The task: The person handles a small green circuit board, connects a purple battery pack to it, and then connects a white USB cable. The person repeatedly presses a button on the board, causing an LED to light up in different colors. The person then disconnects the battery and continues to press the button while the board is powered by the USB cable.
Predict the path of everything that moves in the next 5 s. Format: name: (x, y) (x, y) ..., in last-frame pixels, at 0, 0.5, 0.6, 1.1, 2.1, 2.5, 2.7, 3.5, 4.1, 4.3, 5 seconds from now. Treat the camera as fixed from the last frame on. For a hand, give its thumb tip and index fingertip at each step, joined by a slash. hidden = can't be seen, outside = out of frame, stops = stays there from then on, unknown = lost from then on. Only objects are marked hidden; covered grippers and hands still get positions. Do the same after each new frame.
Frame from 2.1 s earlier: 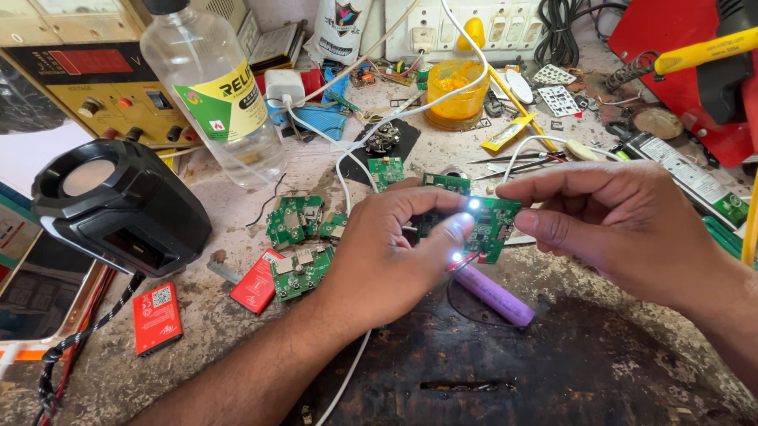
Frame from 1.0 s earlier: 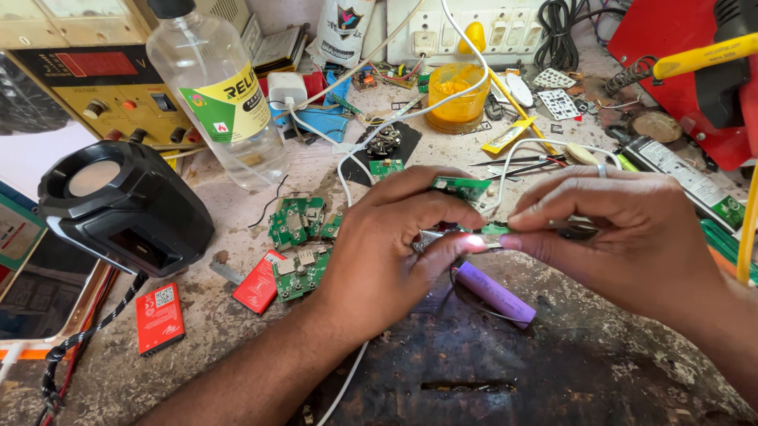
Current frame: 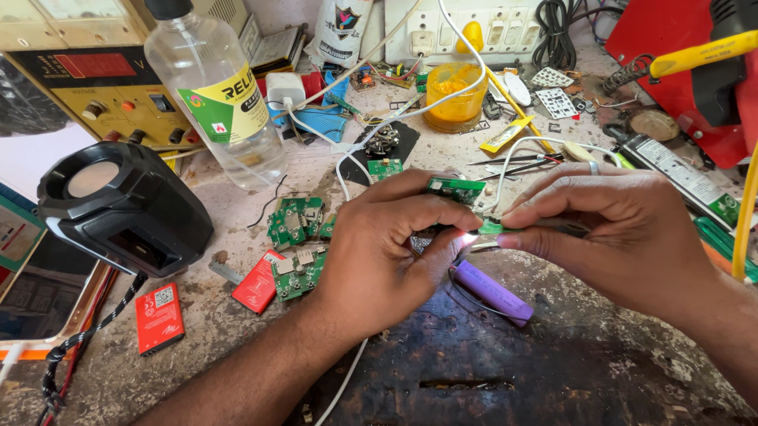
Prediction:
small green circuit board with LEDs: (487, 231) (486, 231) (486, 230) (487, 231) (486, 230) (486, 230) (487, 230) (486, 227) (491, 211) (493, 218) (479, 229)
small green circuit board: (456, 188) (456, 189) (456, 189) (456, 189) (456, 188) (456, 188) (456, 188) (455, 188) (429, 152) (394, 176) (374, 199)
left hand: (455, 238)/(465, 221) (454, 239)/(465, 220) (454, 239)/(465, 220) (456, 238)/(466, 221) (455, 236)/(465, 220) (455, 237)/(465, 221) (455, 237)/(465, 221) (458, 237)/(465, 222) (442, 203)/(452, 167) (393, 197)/(403, 137) (479, 242)/(493, 211)
right hand: (519, 244)/(506, 223) (517, 246)/(507, 222) (517, 247)/(507, 222) (517, 247)/(507, 222) (518, 244)/(508, 222) (516, 245)/(509, 223) (516, 245)/(509, 223) (517, 243)/(507, 222) (527, 218)/(520, 194) (528, 212)/(519, 192) (520, 219)/(498, 195)

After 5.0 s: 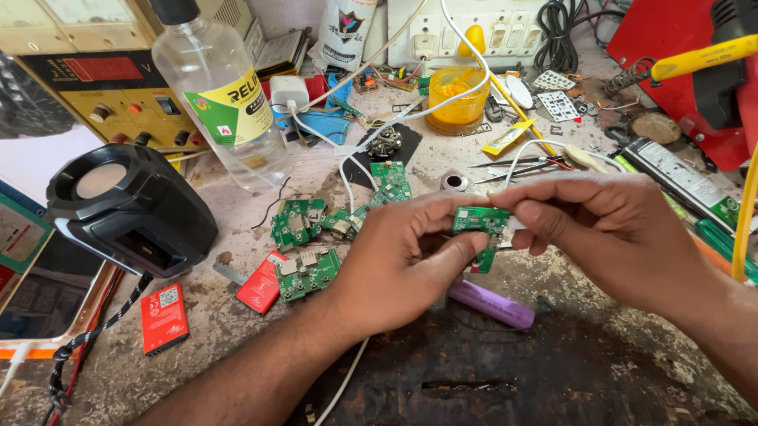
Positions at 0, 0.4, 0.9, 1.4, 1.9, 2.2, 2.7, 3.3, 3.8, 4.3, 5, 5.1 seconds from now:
small green circuit board with LEDs: (481, 232) (472, 233) (455, 240) (442, 236) (441, 235) (449, 238) (449, 241) (453, 243) (466, 242) (460, 246) stops
white USB cable: (525, 144) (523, 146) (533, 146) (535, 149) (535, 149) (540, 145) (538, 147) (540, 145) (534, 147) stops
left hand: (481, 245)/(495, 215) (474, 243)/(484, 230) (479, 242)/(478, 242) (468, 233)/(468, 240) (468, 223)/(469, 234) (475, 229)/(476, 234) (473, 234)/(475, 239) (478, 235)/(481, 237) (464, 236)/(489, 224) (477, 236)/(488, 235) (476, 236)/(483, 244) (475, 236)/(481, 246)
right hand: (522, 222)/(500, 198) (515, 234)/(509, 211) (500, 252)/(501, 222) (533, 218)/(534, 181) (540, 210)/(540, 177) (495, 251)/(491, 218) (495, 252)/(489, 220) (494, 249)/(495, 221) (508, 239)/(503, 207) (506, 246)/(501, 215) (504, 250)/(499, 219) (503, 252)/(498, 220)

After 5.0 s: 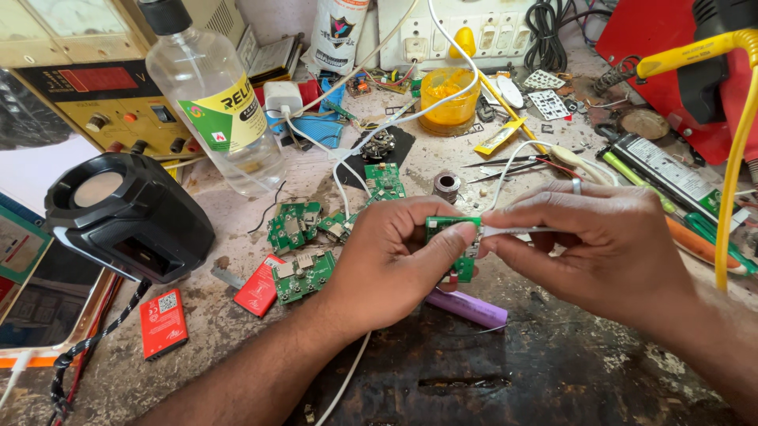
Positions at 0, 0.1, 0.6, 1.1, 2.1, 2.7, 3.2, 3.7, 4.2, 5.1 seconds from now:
left hand: (470, 233)/(477, 241) (469, 233)/(475, 243) (469, 232)/(478, 240) (470, 232)/(480, 242) (470, 232)/(481, 241) (477, 248)/(481, 241) (471, 240)/(479, 239) (470, 231)/(476, 238) (471, 232)/(475, 235) (471, 243)/(478, 240)

